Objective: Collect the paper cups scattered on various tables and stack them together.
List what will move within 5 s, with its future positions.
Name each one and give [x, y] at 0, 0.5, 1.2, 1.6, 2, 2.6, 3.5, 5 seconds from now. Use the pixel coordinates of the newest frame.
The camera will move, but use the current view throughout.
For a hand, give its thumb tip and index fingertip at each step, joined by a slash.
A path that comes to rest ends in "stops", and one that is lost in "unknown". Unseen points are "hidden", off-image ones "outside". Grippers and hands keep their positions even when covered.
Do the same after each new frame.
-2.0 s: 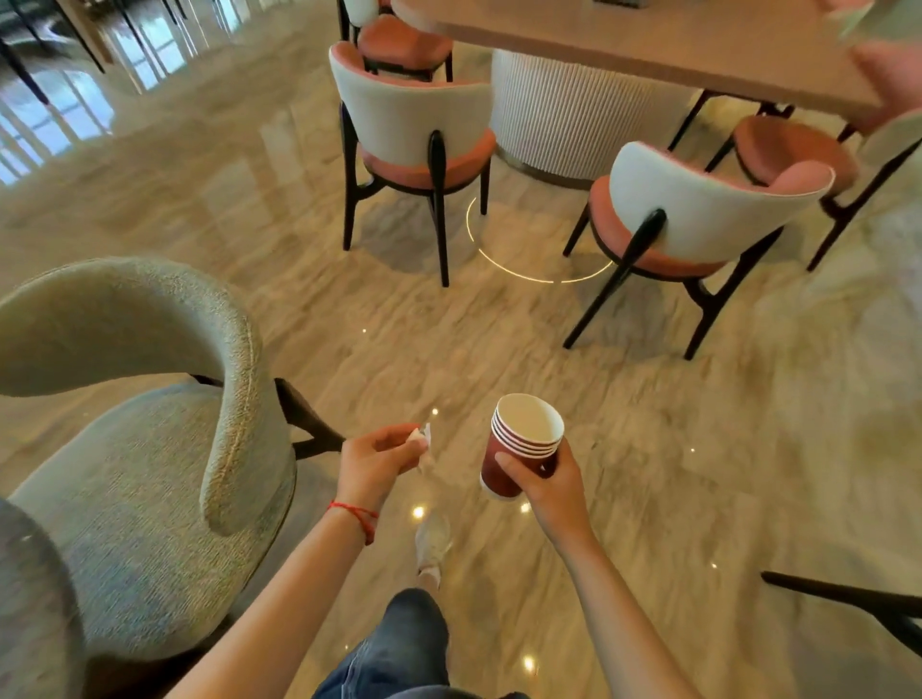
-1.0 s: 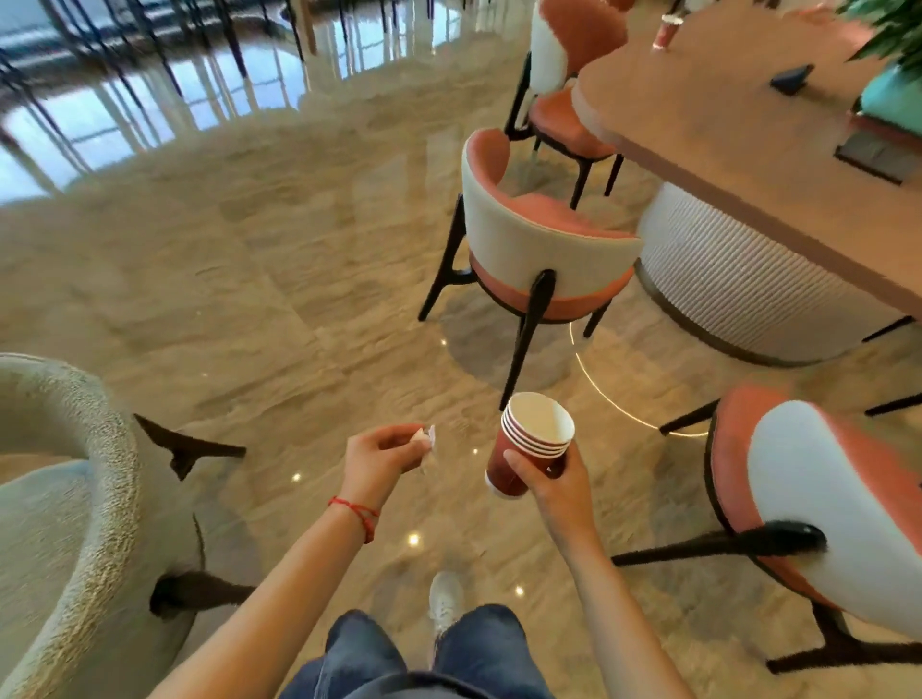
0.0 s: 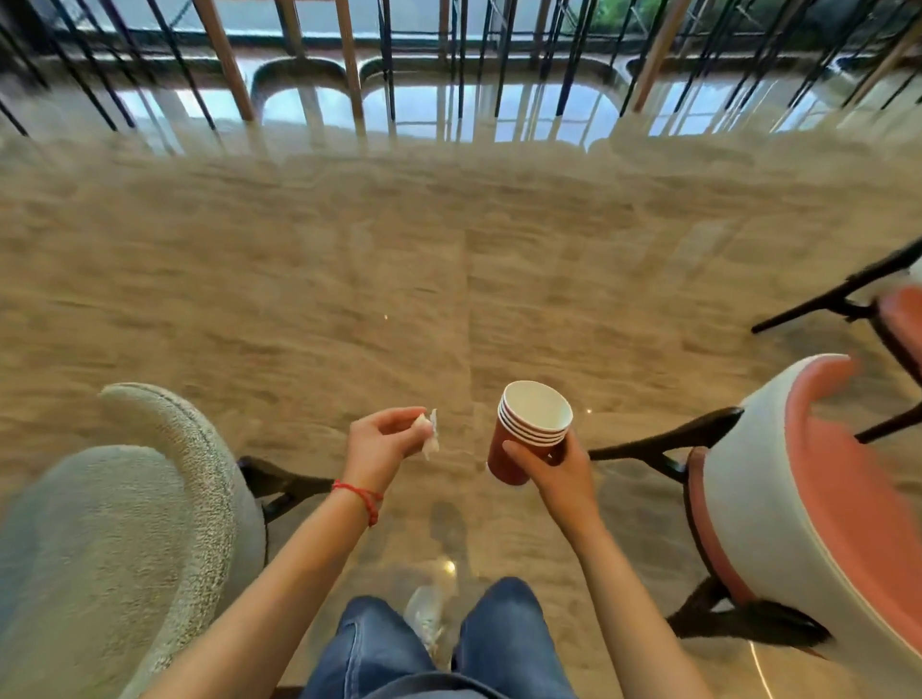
stack of red paper cups: [527, 431] [517, 252] [398, 115] [315, 81] [232, 84] [37, 86] outside outside
crumpled white tissue: [428, 432] [443, 267] [340, 142] [274, 113] [206, 125] outside outside outside
left hand: [431, 423]/[426, 408] [443, 261]/[438, 253] [339, 137]/[334, 131] [270, 107]/[263, 103] [203, 125]/[189, 116] outside outside outside
right hand: [502, 449]/[531, 413] [501, 268]/[514, 241] [387, 129]/[395, 107] [311, 95]/[305, 76] [239, 100]/[222, 82] [43, 99]/[22, 86] outside outside

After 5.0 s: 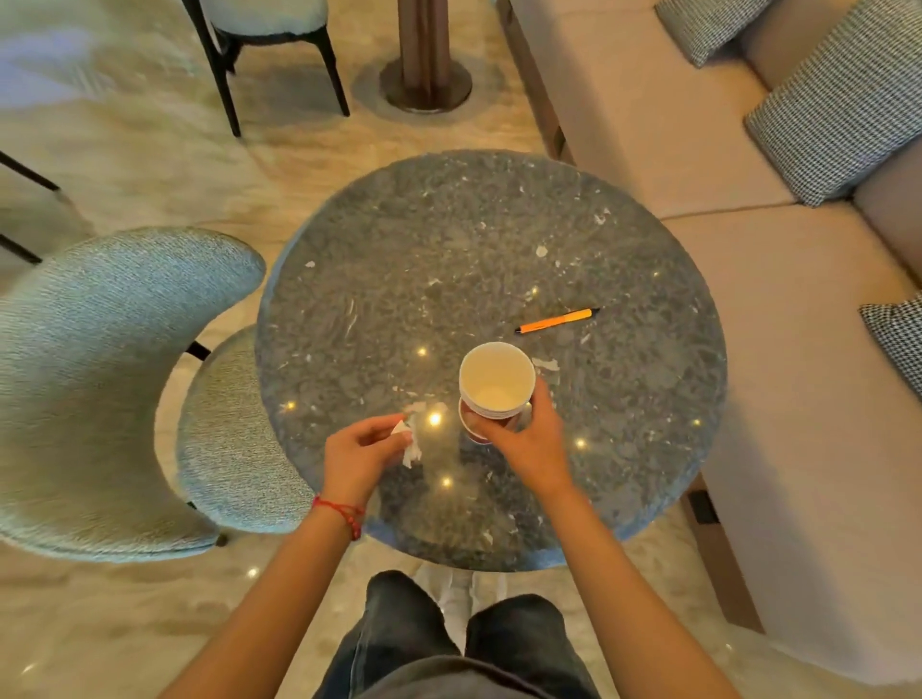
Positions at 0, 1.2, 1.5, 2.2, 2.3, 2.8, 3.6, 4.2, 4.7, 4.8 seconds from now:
stack of red paper cups: [497, 385] [621, 483] [805, 660] outside outside hidden hidden hidden hidden hidden
crumpled white tissue: [408, 441] [529, 456] [669, 560] outside outside outside hidden hidden hidden hidden
left hand: [407, 435]/[403, 413] [533, 457]/[539, 433] [676, 560]/[688, 543] outside outside unknown
right hand: [466, 416]/[504, 366] [577, 494]/[636, 474] [752, 646]/[830, 650] outside outside unknown

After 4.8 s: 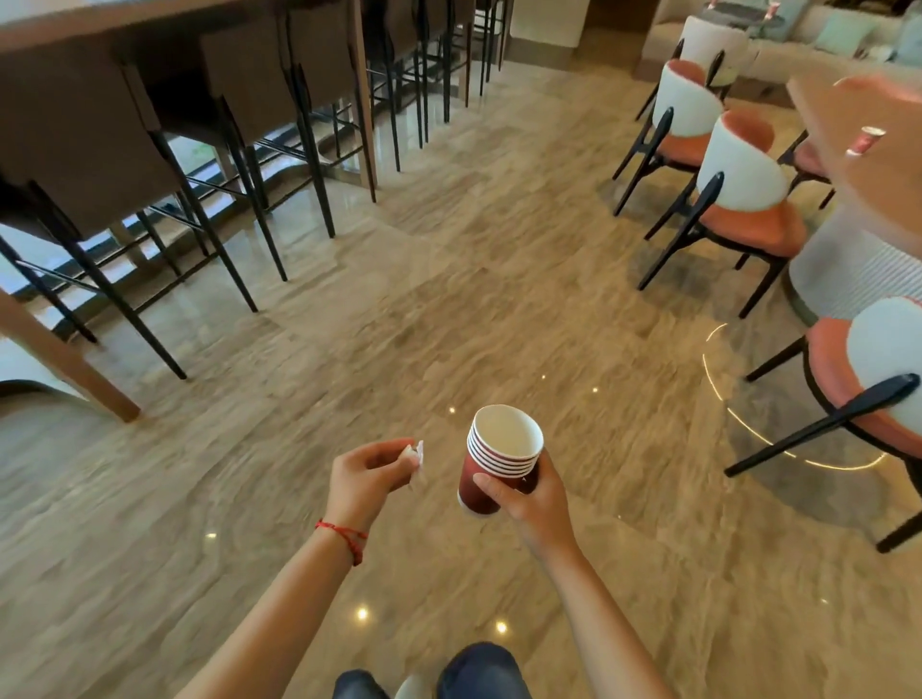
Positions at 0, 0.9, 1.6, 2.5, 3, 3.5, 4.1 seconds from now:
stack of red paper cups: [500, 457] [343, 264] [178, 171] [11, 16] outside outside outside
crumpled white tissue: [413, 458] [287, 285] [120, 191] outside outside outside outside
left hand: [417, 453]/[415, 441] [287, 279]/[279, 272] [119, 186]/[112, 181] outside outside outside outside
right hand: [475, 480]/[500, 439] [338, 284]/[339, 258] [172, 187]/[172, 162] [6, 29]/[4, 5] outside outside outside

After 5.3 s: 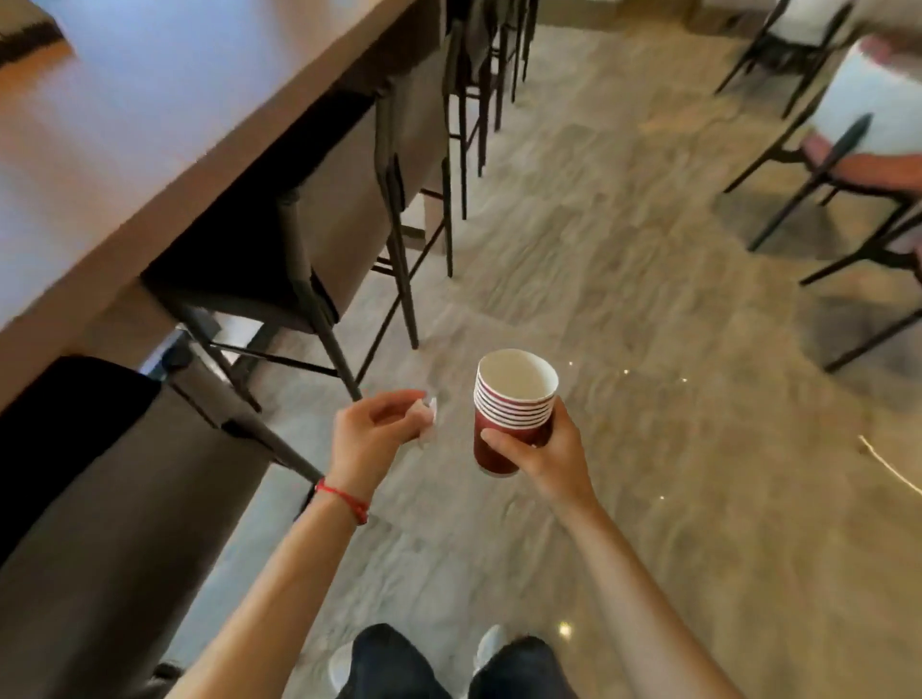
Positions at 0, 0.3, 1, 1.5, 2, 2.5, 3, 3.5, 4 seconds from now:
stack of red paper cups: [513, 409] [686, 435] [838, 326] outside outside outside outside outside outside
crumpled white tissue: [424, 414] [596, 420] [768, 289] [899, 235] outside outside outside outside outside
left hand: [429, 408]/[426, 394] [602, 420]/[600, 407] [770, 290]/[775, 280] [900, 238]/[912, 224] outside outside outside outside outside
right hand: [482, 438]/[511, 397] [657, 449]/[677, 420] [811, 322]/[834, 321] outside outside outside outside outside outside

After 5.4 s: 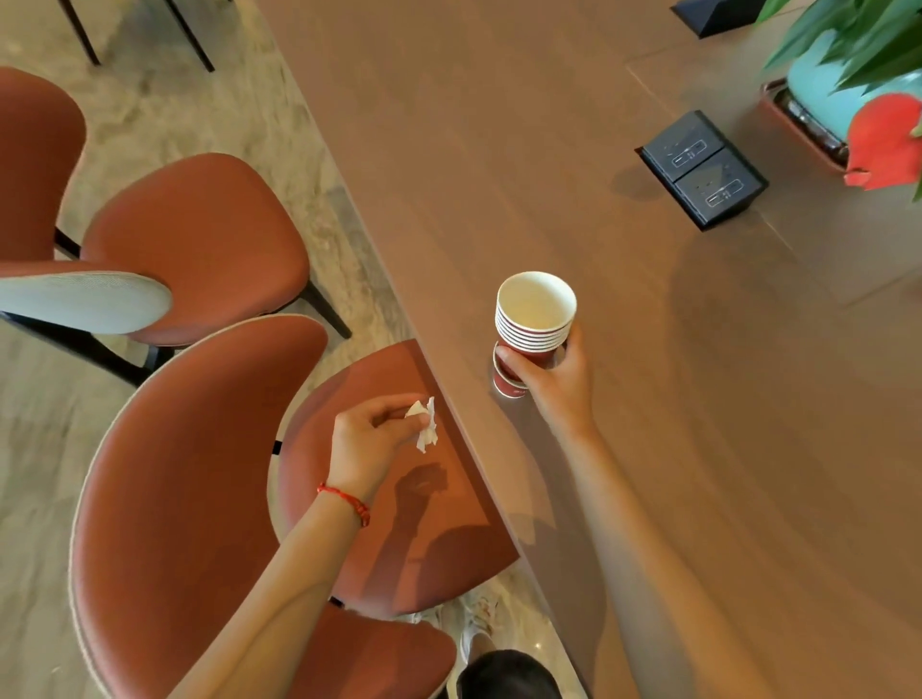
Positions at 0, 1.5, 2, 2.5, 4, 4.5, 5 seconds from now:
stack of red paper cups: [533, 320] [363, 492] outside outside outside outside outside
crumpled white tissue: [424, 422] [239, 614] outside outside outside outside outside
left hand: [426, 417]/[422, 395] [244, 603]/[219, 589] outside outside outside outside outside
right hand: [496, 352]/[539, 314] [342, 555]/[357, 463] outside outside outside outside outside

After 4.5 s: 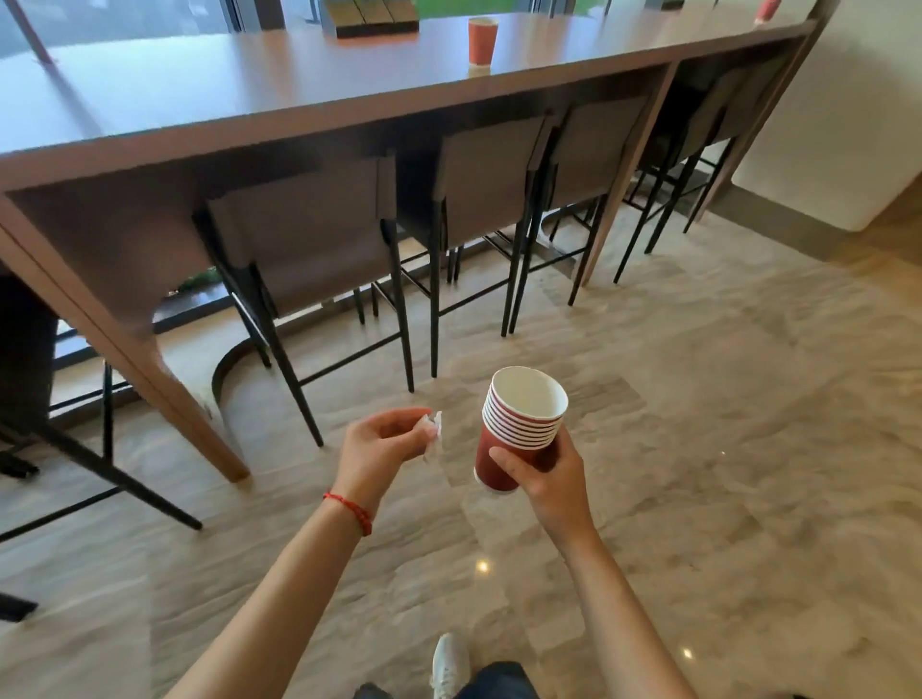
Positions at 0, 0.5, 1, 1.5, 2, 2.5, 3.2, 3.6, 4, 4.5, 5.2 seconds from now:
stack of red paper cups: [520, 427] [507, 260] [505, 150] [515, 59] outside outside [491, 27] [556, 41] [649, 99] [746, 144] [811, 122]
crumpled white tissue: [431, 431] [443, 261] [451, 151] [473, 69] [464, 43] [457, 40] [463, 42] [517, 51] [603, 99] [697, 130] [769, 109]
left hand: [436, 423]/[434, 410] [447, 258]/[446, 249] [453, 147]/[454, 139] [474, 60]/[472, 56] [465, 42]/[465, 33] [460, 41]/[459, 31] [465, 43]/[465, 31] [519, 50]/[521, 40] [609, 94]/[612, 93] [701, 130]/[706, 122] [772, 110]/[776, 104]
right hand: [491, 456]/[515, 425] [488, 275]/[506, 258] [487, 161]/[503, 149] [501, 76]/[515, 53] outside outside [478, 42]/[492, 29] [538, 52]/[559, 39] [627, 107]/[650, 102] [723, 148]/[746, 146] [787, 127]/[810, 123]

